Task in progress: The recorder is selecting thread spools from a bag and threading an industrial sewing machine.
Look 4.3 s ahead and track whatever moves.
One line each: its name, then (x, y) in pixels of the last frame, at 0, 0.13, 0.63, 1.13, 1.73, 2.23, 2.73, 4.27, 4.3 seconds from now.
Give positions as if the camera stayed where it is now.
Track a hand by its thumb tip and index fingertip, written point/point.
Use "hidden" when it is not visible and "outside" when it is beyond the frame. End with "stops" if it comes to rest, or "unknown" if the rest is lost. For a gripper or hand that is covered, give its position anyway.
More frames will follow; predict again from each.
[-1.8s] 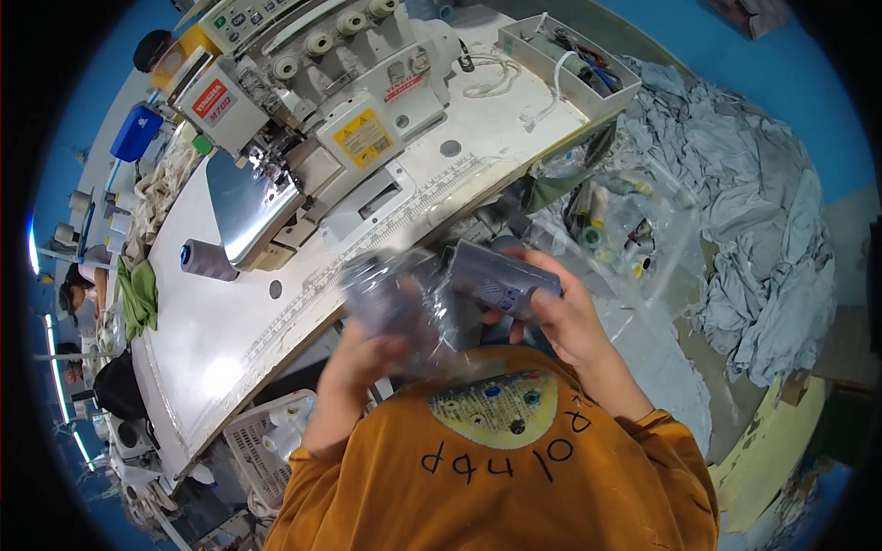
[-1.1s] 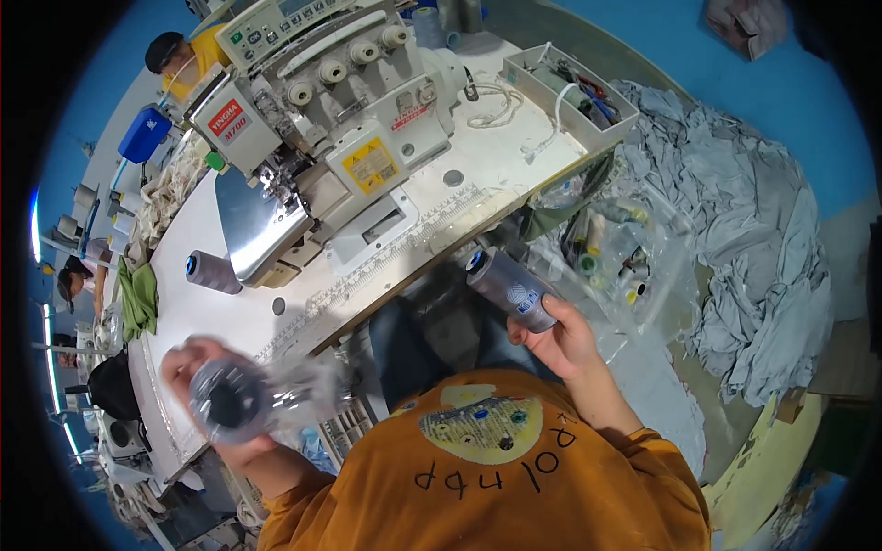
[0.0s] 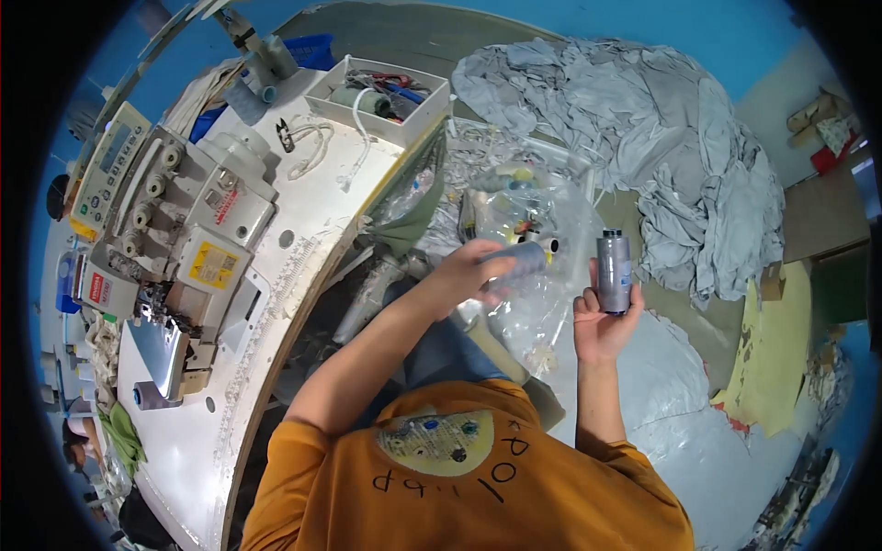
grey thread cone with blue tip: (613, 273) (631, 285) (574, 275) (499, 281) (415, 316) (394, 330) (404, 340) (388, 320) (386, 320)
grey thread cone in loose plastic: (514, 263) (541, 259) (532, 228) (524, 201) stops
clear plastic cone wrapper: (613, 273) (631, 285) (574, 275) (499, 281) (423, 318) (401, 330) (412, 342) (479, 207) (470, 212)
left hand: (508, 265)/(503, 255) (545, 257)/(538, 256) (510, 262)/(499, 228) (497, 309)/(487, 240) (418, 352)/(405, 287) (405, 365)/(377, 298) (406, 352)/(407, 311) (372, 304)/(400, 292) (372, 304)/(398, 293)
right hand: (632, 285)/(605, 265) (652, 298)/(628, 274) (600, 280)/(581, 287) (536, 281)/(517, 272) (454, 328)/(455, 297) (434, 322)/(437, 314) (437, 332)/(448, 329) (464, 213)/(478, 185) (462, 226)/(472, 197)

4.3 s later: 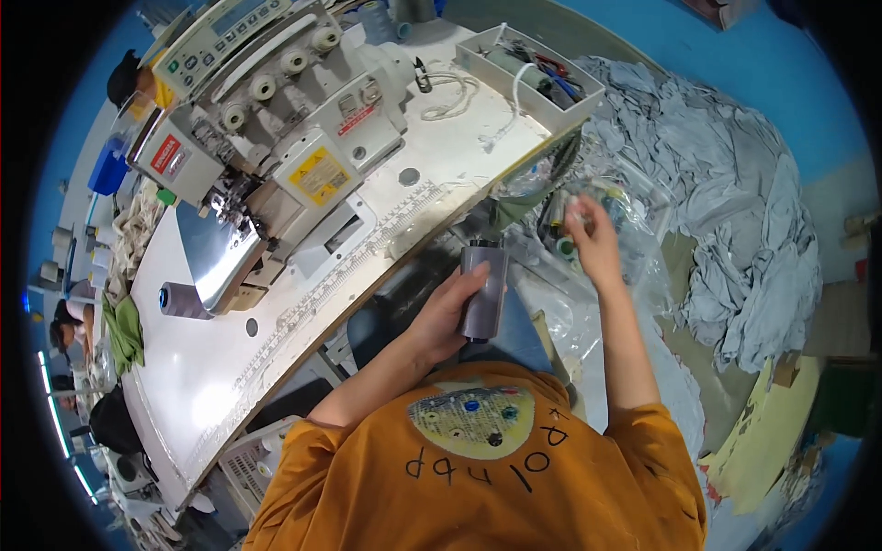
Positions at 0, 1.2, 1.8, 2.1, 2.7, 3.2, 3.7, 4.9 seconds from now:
grey thread cone with blue tip: (482, 291) (481, 303) (477, 295) (486, 284) (499, 297) (496, 294) (494, 290) (500, 297)
left hand: (478, 270)/(498, 267) (480, 296)/(500, 266) (451, 277)/(472, 261) (454, 274)/(464, 264) (480, 332)/(473, 264) (485, 329)/(488, 285) (489, 328)/(473, 267) (448, 289)/(475, 274)
right hand: (565, 221)/(578, 197) (600, 222)/(588, 219) (571, 222)/(562, 221) (506, 313)/(518, 266) (531, 311)/(525, 264) (511, 313)/(519, 297) (522, 316)/(531, 314) (716, 268)/(707, 259)

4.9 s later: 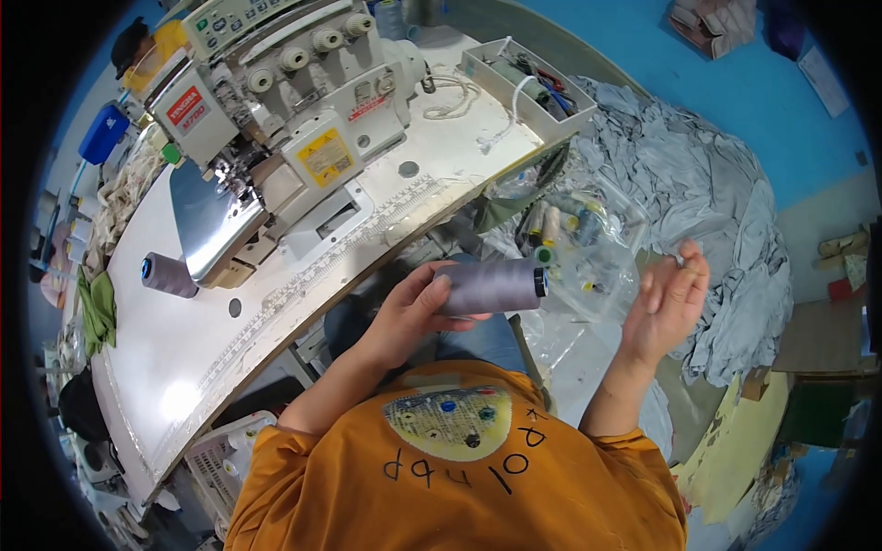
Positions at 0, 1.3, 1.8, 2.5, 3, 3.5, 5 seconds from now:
grey thread cone with blue tip: (489, 287) hidden outside outside outside stops
left hand: (444, 275)/(465, 266) (66, 210)/(74, 206) unknown

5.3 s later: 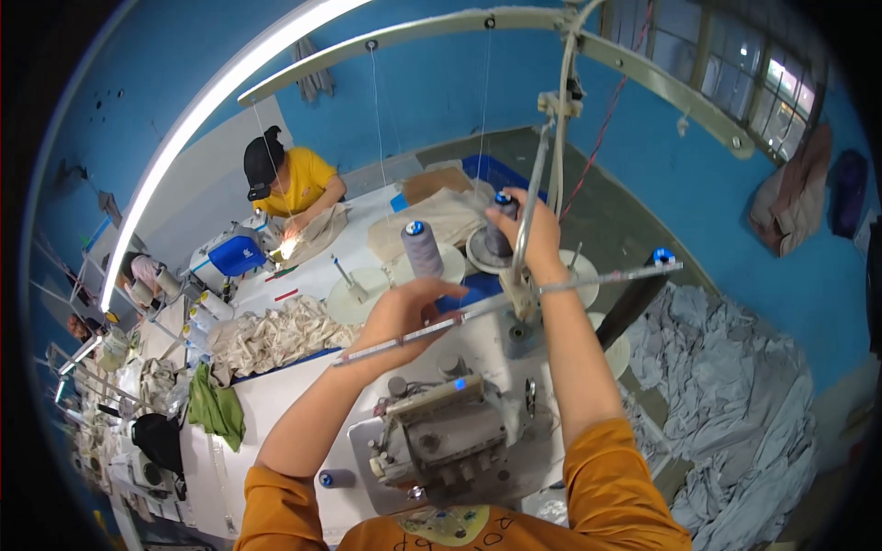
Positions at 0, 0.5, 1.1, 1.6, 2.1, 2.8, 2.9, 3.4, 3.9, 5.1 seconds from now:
grey thread cone with blue tip: (502, 225) (506, 233) (512, 232) (505, 231) (520, 233) (520, 231) (518, 230) (510, 228) (520, 228) (516, 232)
metal thread stand: (557, 179) (563, 158) (567, 154) (567, 153) (577, 150) (571, 149) stops
left hand: (457, 318)/(460, 295) (447, 305)/(452, 285) (450, 314)/(457, 296) (449, 315)/(455, 303) (441, 312)/(447, 302) (514, 258)/(507, 208) stops
right hand: (492, 215)/(510, 192) (501, 230)/(517, 207) (506, 229)/(520, 206) (500, 227)/(514, 202) (513, 230)/(528, 207) (511, 232)/(526, 209) (510, 230)/(525, 208) (500, 229)/(517, 207) (513, 226)/(527, 207) (508, 230)/(520, 207)

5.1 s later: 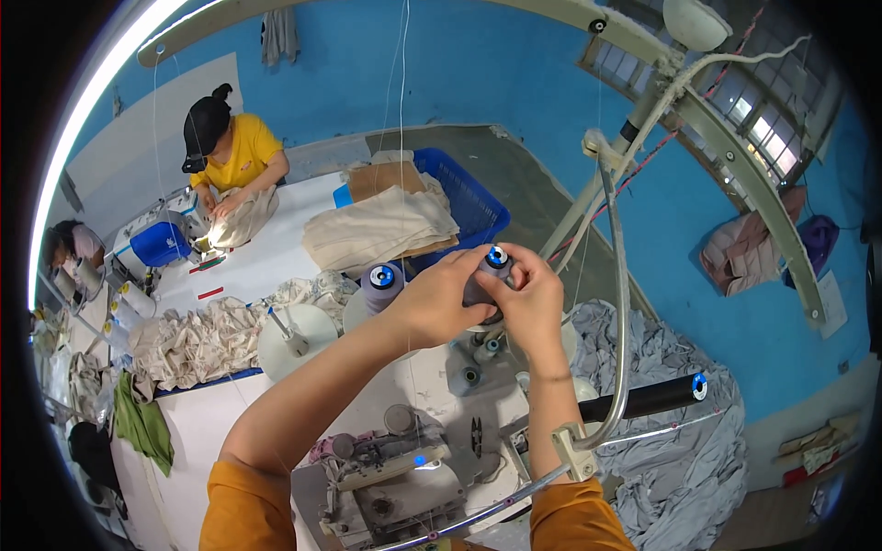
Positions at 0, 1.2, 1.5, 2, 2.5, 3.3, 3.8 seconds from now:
grey thread cone with blue tip: (489, 277) (491, 266) (509, 243) (493, 270) (492, 272) (489, 269) (475, 270)
metal thread stand: (583, 202) (579, 202) (575, 198) (570, 204) (575, 206) (579, 198) (572, 218)
left hand: (487, 313)/(483, 247) (476, 292)/(476, 233) (473, 299)/(455, 248) (474, 340)/(465, 298) (487, 313)/(477, 241) (476, 316)/(478, 238) (441, 306)/(451, 249)
right hand: (483, 277)/(500, 250) (476, 263)/(496, 241) (493, 229)/(516, 221) (472, 274)/(503, 256) (473, 274)/(492, 259) (472, 269)/(497, 264) (464, 268)/(489, 254)

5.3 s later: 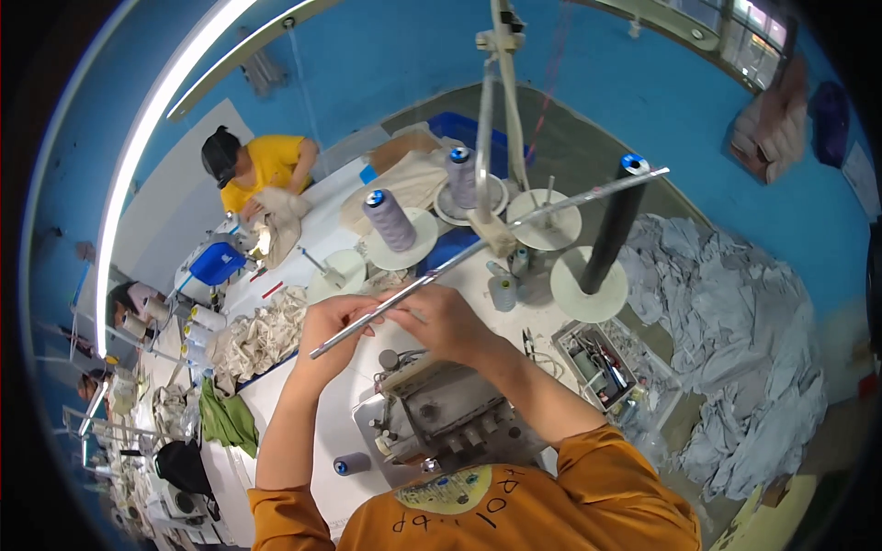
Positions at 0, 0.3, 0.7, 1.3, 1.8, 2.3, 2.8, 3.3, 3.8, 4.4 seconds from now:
thin hanging thread strand: (315, 85) (315, 85) (328, 102) (322, 118) stops
left hand: (374, 309)/(382, 307) (342, 272)/(344, 270) (320, 146)/(331, 116) (329, 148)/(330, 150) (337, 155)/(340, 154) (335, 151)/(339, 152) (325, 138)/(336, 141) (327, 145)/(332, 149) (336, 160)/(332, 159) (332, 155)/(336, 160)
right hand: (394, 316)/(386, 299) (398, 279)/(399, 272) (331, 137)/(333, 130) (390, 134)/(379, 136) (359, 139)/(353, 144) (350, 154)/(351, 152) (344, 174)/(349, 170) (347, 181)/(350, 174) (350, 169)/(356, 162) (352, 160)/(371, 162)

